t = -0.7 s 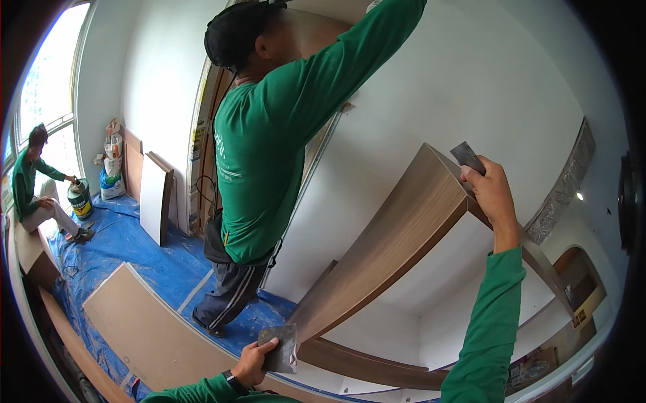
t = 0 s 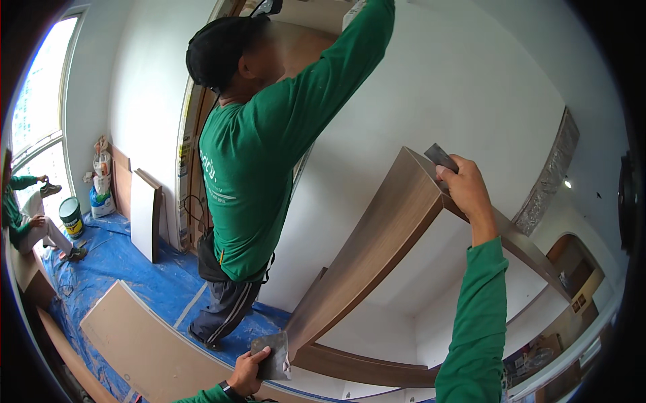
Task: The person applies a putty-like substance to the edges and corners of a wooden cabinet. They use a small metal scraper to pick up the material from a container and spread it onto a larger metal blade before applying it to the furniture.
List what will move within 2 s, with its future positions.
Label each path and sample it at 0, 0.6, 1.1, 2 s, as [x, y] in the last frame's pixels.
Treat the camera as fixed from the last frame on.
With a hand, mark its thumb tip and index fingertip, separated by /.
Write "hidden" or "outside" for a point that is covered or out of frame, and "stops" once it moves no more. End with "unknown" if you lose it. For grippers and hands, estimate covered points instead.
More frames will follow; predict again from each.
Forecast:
right hand: [441, 169]/[443, 173] [436, 169]/[436, 166] [439, 162]/[439, 169] [428, 172]/[436, 174]

